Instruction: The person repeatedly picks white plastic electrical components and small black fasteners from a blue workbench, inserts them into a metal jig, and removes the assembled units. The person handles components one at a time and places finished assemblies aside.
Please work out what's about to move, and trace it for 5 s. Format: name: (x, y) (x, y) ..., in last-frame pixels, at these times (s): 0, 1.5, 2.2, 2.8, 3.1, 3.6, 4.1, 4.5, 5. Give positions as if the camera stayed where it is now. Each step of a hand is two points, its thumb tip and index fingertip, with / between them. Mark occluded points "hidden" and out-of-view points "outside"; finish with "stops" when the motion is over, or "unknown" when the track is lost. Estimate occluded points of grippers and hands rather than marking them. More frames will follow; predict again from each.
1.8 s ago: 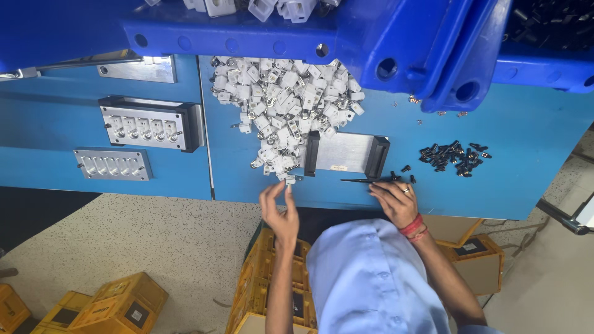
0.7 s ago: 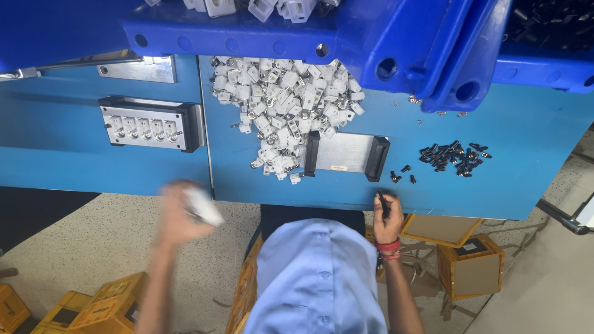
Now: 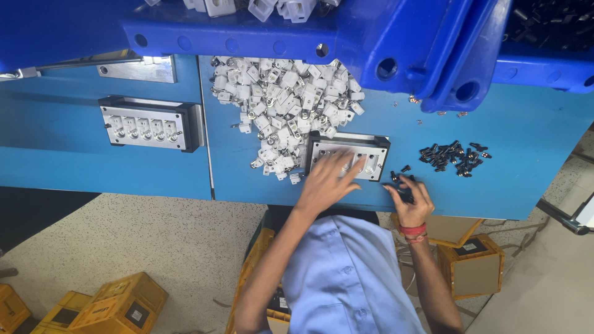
black tweezers: (402, 192) (345, 229) (372, 213) (433, 191) (417, 195) (369, 216) (365, 218) (362, 219) (379, 208)
white plastic component: (295, 178) (324, 207) (357, 201) (371, 163) stops
white plastic component: hidden hidden hidden (293, 198) (339, 204) (338, 210) (325, 209) (349, 212) (359, 162)
small black fastener: (412, 178) (412, 178) (412, 178) (412, 178) (404, 183) (347, 210) hidden hidden hidden
left hand: (353, 187)/(357, 159) (330, 211)/(331, 197) (332, 216)/(328, 186) (301, 196)/(292, 192) (341, 208)/(342, 195) (340, 213)/(345, 198) (327, 214)/(333, 199) (338, 227)/(334, 196) (290, 165)/(273, 166)
right hand: (390, 186)/(401, 177) (351, 245)/(348, 238) (354, 208)/(362, 192) (412, 185)/(424, 175) (398, 189)/(405, 184) (352, 212)/(354, 204) (342, 239)/(339, 230) (344, 218)/(353, 201) (366, 179)/(379, 163)

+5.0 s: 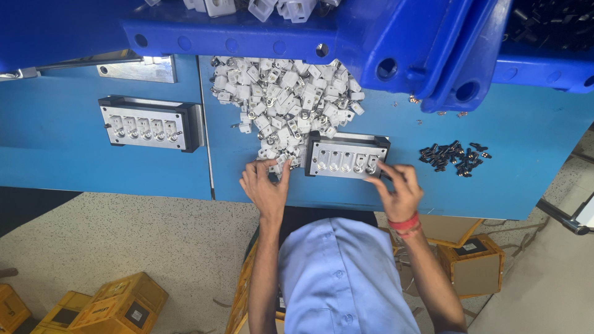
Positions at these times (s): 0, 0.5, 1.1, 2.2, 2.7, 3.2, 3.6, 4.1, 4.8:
black tweezers: (380, 208) (396, 198) (369, 213) hidden (406, 187) (410, 188) (354, 217) (346, 229) (397, 209)
white plastic component: hidden (330, 203) (337, 215) (345, 196) (347, 161) stops
white plastic component: hidden hidden hidden hidden (281, 176) (319, 205) (331, 216) (323, 207) (347, 194)
small black fastener: (387, 180) (381, 184) (348, 211) hidden hidden hidden hidden hidden hidden
small black fastener: (406, 169) (406, 169) (406, 169) (406, 169) (400, 174) (395, 178) hidden hidden hidden
left hand: (291, 165)/(274, 166) (332, 210)/(331, 197) (340, 218)/(344, 203) (314, 207)/(303, 189) (286, 182)/(277, 180) (319, 206)/(318, 202) (331, 213)/(335, 206) (328, 209)/(332, 195) (312, 205)/(307, 182)
right hand: (367, 180)/(380, 164) (379, 191)/(384, 184) (352, 212)/(356, 204) (339, 206)/(347, 188) (387, 174)/(393, 165) (395, 182)/(400, 179) (333, 222)/(344, 216) (349, 248)/(346, 239) (340, 203)/(350, 188)

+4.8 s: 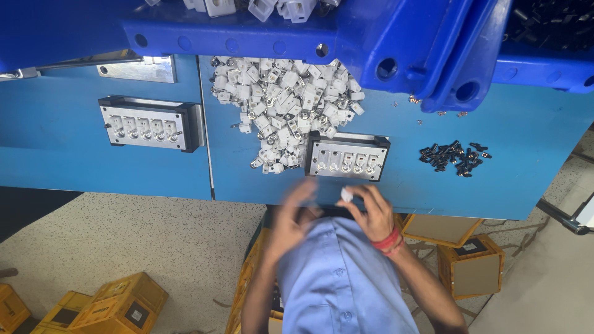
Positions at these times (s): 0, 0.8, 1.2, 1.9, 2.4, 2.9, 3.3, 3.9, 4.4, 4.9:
black tweezers: (397, 210) (444, 192) (426, 204) (380, 225) (341, 243) (365, 216) (382, 197) (475, 189) (425, 200) (360, 221)
white plastic component: (346, 194) (335, 160) stops
white plastic component: hidden (274, 181) (337, 211) (320, 214) (317, 210) (324, 165) (323, 159) stops
white plastic component: hidden hidden hidden hidden hidden hidden (295, 185) hidden hidden (336, 216)
left hand: (312, 205)/(306, 182) (278, 182)/(275, 171) (341, 217)/(343, 199) (324, 219)/(329, 202) (323, 222)/(326, 197) (297, 177)/(286, 161) (301, 189)/(289, 179) (318, 174)/(329, 151) (314, 162)/(318, 146) (335, 220)/(342, 204)
right hand: (339, 203)/(350, 188) (431, 176)/(442, 175) (410, 195)/(414, 196) (348, 225)/(346, 218) (334, 242)/(331, 234) (321, 177)/(331, 160) (366, 188)/(375, 177) (455, 177)/(473, 177) (413, 192)/(419, 188) (342, 219)/(346, 211)

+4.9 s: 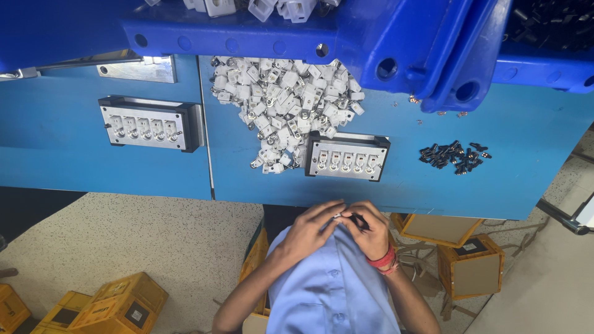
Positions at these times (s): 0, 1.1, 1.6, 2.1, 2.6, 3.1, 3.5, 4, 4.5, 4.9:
five-slot metal jig plate: (347, 161) (347, 161) (208, 168) (79, 115) (58, 144) hidden hidden hidden hidden hidden
five-slot metal jig plate: hidden hidden (99, 166) (99, 166) (167, 181) (353, 160) stops
black tweezers: (360, 221) (393, 225) (389, 230) (371, 230) (354, 230) (431, 238) (409, 206) (423, 191) (435, 178) (415, 183)
white plastic component: (337, 216) (379, 216) (376, 217) (303, 218) (343, 215) (422, 222) (395, 192) (373, 161) stops
left hand: (335, 220)/(342, 204) (344, 196)/(345, 175) (211, 188)/(202, 175) (72, 133)/(86, 120) (195, 187)/(162, 159) (387, 187)/(389, 139) (367, 193)/(360, 156) (285, 175)/(255, 160) (309, 179)/(289, 171) (311, 189)/(304, 180)
right hand: (342, 219)/(346, 211) (370, 222)/(380, 207) (367, 223)/(381, 211) (296, 227)/(307, 211) (340, 220)/(349, 208) (413, 224)/(427, 217) (389, 199)/(398, 185) (368, 172)/(377, 155) (418, 164)/(433, 164) (398, 175)/(405, 170)

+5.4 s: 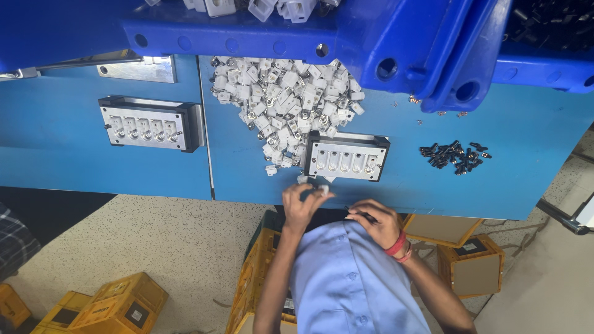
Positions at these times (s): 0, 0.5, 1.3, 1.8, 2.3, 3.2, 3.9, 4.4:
black tweezers: (368, 218) (372, 216) (380, 213) (435, 195) (405, 196) (359, 237) (404, 195) (432, 168)
white plastic component: (323, 189) (341, 209) (352, 181) (359, 163) stops
white plastic component: (329, 178) (329, 178) (329, 178) (329, 178) (335, 192) (342, 214) (347, 160) (347, 162)
left hand: (332, 197)/(319, 192) (344, 212)/(348, 198) (360, 183)/(358, 166) (339, 188)/(334, 181) (335, 197)/(331, 191) (345, 219)/(351, 204) (356, 171)/(348, 151) (311, 192)/(306, 180)
right hand: (351, 218)/(353, 211) (362, 214)/(359, 207) (383, 228)/(386, 227) (427, 183)/(426, 176) (392, 193)/(392, 188) (367, 258)/(367, 256) (400, 227)/(402, 222) (416, 159)/(430, 152)

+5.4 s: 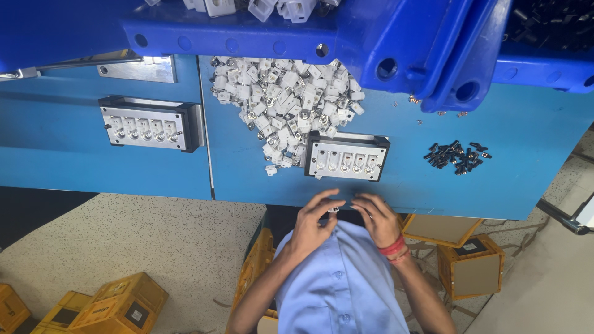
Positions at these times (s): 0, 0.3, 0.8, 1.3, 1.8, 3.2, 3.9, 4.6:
black tweezers: (373, 212) (353, 227) (351, 227) (345, 233) (341, 231) hidden hidden hidden
white plastic component: (333, 210) (338, 211) (334, 211) (328, 207) (324, 205) hidden (335, 161) (335, 161)
white plastic component: (318, 174) (318, 174) (318, 174) (318, 174) (318, 174) hidden (314, 179) (331, 211)
left hand: (333, 215)/(342, 202) (336, 214)/(347, 200) (335, 213)/(344, 201) (331, 214)/(340, 202) (329, 211)/(336, 199) (338, 169)/(335, 149) (316, 185)/(309, 177) (336, 214)/(340, 201)
right hand: (356, 213)/(355, 206) (354, 245)/(356, 235) (346, 243)/(355, 232) (336, 243)/(346, 233) (332, 243)/(342, 233) (446, 166)/(445, 164) (380, 207)/(379, 198) (348, 212)/(347, 204)

